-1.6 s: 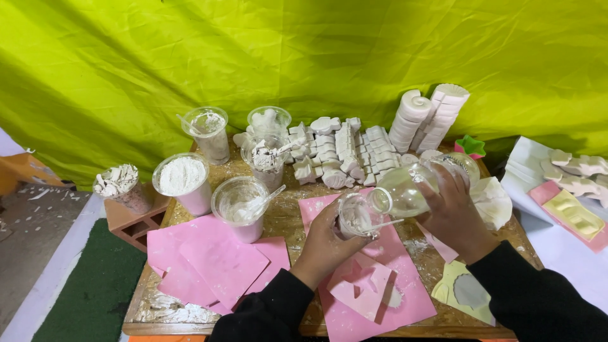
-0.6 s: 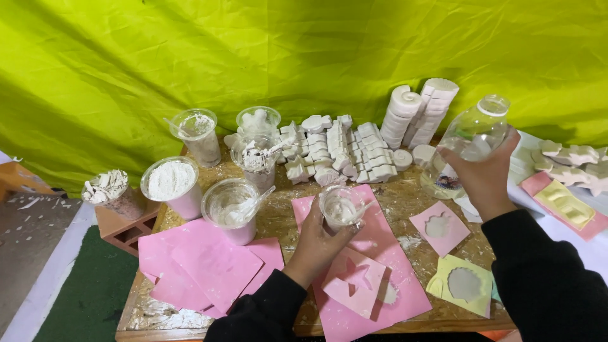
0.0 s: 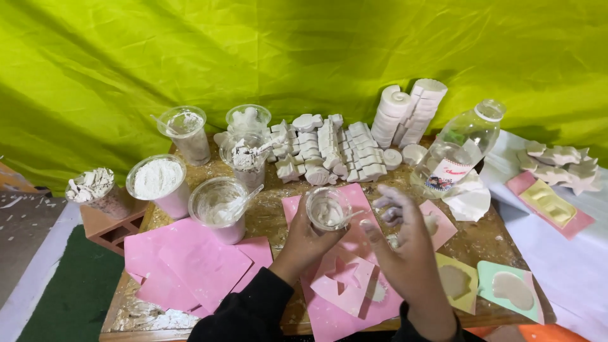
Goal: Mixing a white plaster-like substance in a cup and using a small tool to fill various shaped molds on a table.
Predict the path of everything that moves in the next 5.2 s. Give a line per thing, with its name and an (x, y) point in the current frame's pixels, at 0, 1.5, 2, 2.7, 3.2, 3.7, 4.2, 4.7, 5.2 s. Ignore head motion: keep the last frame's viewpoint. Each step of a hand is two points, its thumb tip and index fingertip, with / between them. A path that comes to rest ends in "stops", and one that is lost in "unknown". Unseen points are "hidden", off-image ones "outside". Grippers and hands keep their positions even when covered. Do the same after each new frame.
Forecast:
small clear plastic mixing cup: (327, 210) (328, 220) (329, 219) (328, 213) (332, 219) (335, 224) (328, 216) stops
clear plastic spoon: (348, 218) (336, 221) (341, 213) (339, 214) (343, 218) (340, 216) (342, 224) (343, 217) (349, 218)
left hand: (346, 229)/(329, 191) (346, 236)/(335, 198) (348, 235)/(335, 198) (346, 232)/(335, 201) (348, 234)/(342, 206) (355, 238)/(349, 219) (342, 231)/(334, 197) (345, 234)/(335, 195) (344, 236)/(336, 197)
right hand: (363, 225)/(380, 190) (338, 222)/(336, 216) (353, 219)/(352, 205) (349, 224)/(344, 220) (346, 219)/(344, 216) (345, 220)/(341, 210) (349, 223)/(346, 218) (351, 225)/(346, 213) (357, 224)/(364, 215)

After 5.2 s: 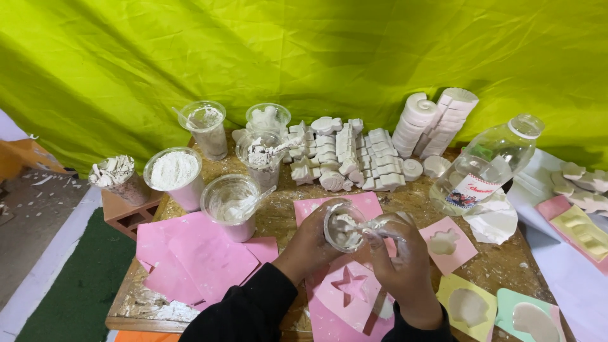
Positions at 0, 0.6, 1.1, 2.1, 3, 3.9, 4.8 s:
clear plastic spoon: (362, 228) (359, 226) (358, 231) (353, 238) (361, 231) (348, 236) (362, 233)
left hand: (356, 246)/(350, 204) (358, 241)/(355, 211) (359, 246)/(354, 209) (355, 247)/(350, 211) (358, 246)/(350, 216) stops
right hand: (371, 235)/(379, 226) (365, 232)/(367, 230) (358, 236)/(362, 230) (355, 241)/(355, 237) (365, 236)/(369, 232) (354, 248)/(351, 243) (363, 237)/(367, 239)

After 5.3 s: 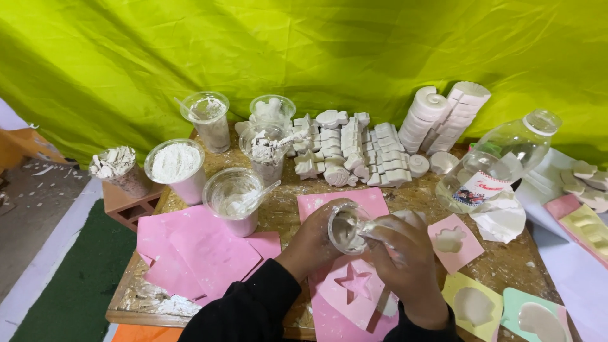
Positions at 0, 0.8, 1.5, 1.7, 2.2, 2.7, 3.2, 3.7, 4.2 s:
clear plastic spoon: (365, 228) (361, 236) (359, 236) (353, 236) (358, 240) (350, 244) (353, 247) (360, 237) (360, 242)
right hand: (370, 233)/(367, 233) (369, 237)/(367, 242) (365, 240)/(367, 240) (358, 241)/(355, 241) (364, 248)/(367, 242) (350, 246)/(350, 247) (352, 256)/(358, 254) (367, 238)/(364, 238) (362, 250)/(364, 249)

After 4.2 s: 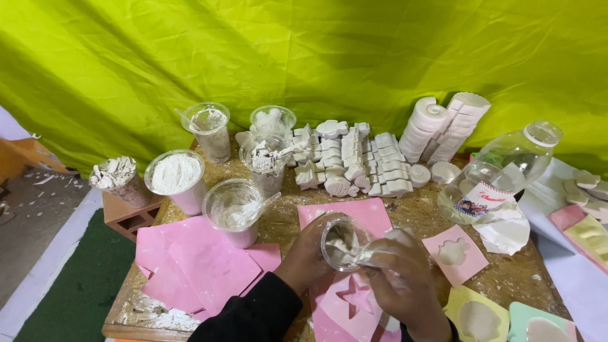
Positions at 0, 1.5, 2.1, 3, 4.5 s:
small clear plastic mixing cup: (345, 244) (356, 255) (362, 265) (365, 268) (367, 269)
clear plastic spoon: (359, 255) (368, 258) (385, 268) (392, 274) (385, 276)
left hand: (358, 261)/(353, 225) (359, 253)/(359, 229) (360, 267)/(370, 241) (369, 281)/(376, 254) (368, 284)/(373, 248)
right hand: (362, 263)/(363, 262) (377, 258)/(371, 264) (385, 276)/(390, 267) (406, 283)/(413, 276) (400, 281)/(402, 277)

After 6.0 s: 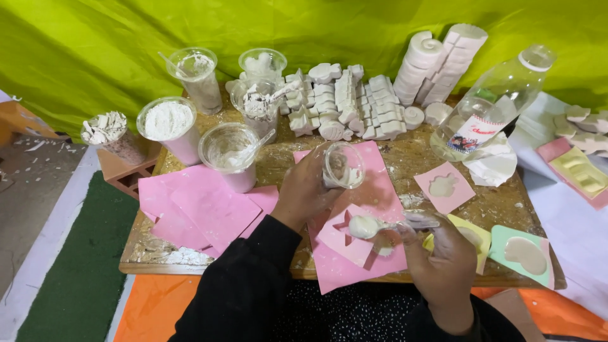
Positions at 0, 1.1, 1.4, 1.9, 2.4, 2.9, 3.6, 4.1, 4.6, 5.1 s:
small clear plastic mixing cup: (343, 166) (343, 171) (345, 179) (346, 186) (357, 213) (356, 220) (359, 204) (353, 194) (333, 158) (333, 156)
clear plastic spoon: (382, 226) (365, 233) (365, 232) (408, 224) (368, 227) (373, 227) (382, 216) (382, 205) (389, 216) (372, 224)
left hand: (346, 189)/(333, 144) (352, 190)/(338, 148) (346, 193)/(344, 154) (351, 194)/(347, 161) (359, 213)/(367, 187) (359, 214)/(363, 190) (356, 227)/(363, 178) (348, 216)/(356, 170) (333, 180)/(317, 137) (335, 177)/(314, 136)
right hand: (403, 226)/(408, 220) (379, 247)/(377, 239) (378, 249)/(378, 241) (434, 249)/(445, 253) (368, 243)/(373, 240) (391, 241)/(385, 242) (393, 219)/(394, 218) (420, 205)/(421, 205) (430, 219)/(438, 221) (395, 231)/(398, 228)

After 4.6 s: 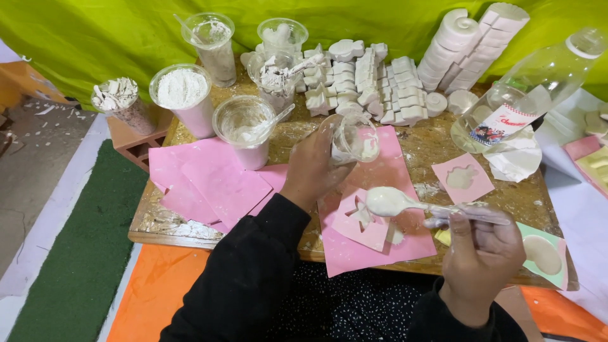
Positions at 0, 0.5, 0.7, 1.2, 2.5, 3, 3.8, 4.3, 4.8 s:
small clear plastic mixing cup: (354, 141) (354, 138) (354, 140) (355, 141) (359, 145) (364, 154) (378, 203) (379, 211) (375, 209)
clear plastic spoon: (410, 204) (392, 211) (390, 212) (384, 218) (384, 219) (382, 218) (387, 223) stops
left hand: (351, 164)/(339, 117) (354, 160)/(337, 115) (354, 163)/(338, 117) (356, 162)/(338, 118) (363, 167)/(343, 122) (359, 170)/(354, 127) (376, 203)/(385, 177) (376, 196)/(387, 180) (378, 197)/(387, 178)
right hand: (455, 210)/(463, 213) (417, 220)/(419, 217) (410, 225)/(411, 220) (398, 229)/(400, 231) (406, 239)/(399, 239) (409, 236)/(402, 237) (392, 236)/(388, 237) (400, 228)/(390, 231) (396, 224)/(385, 235)

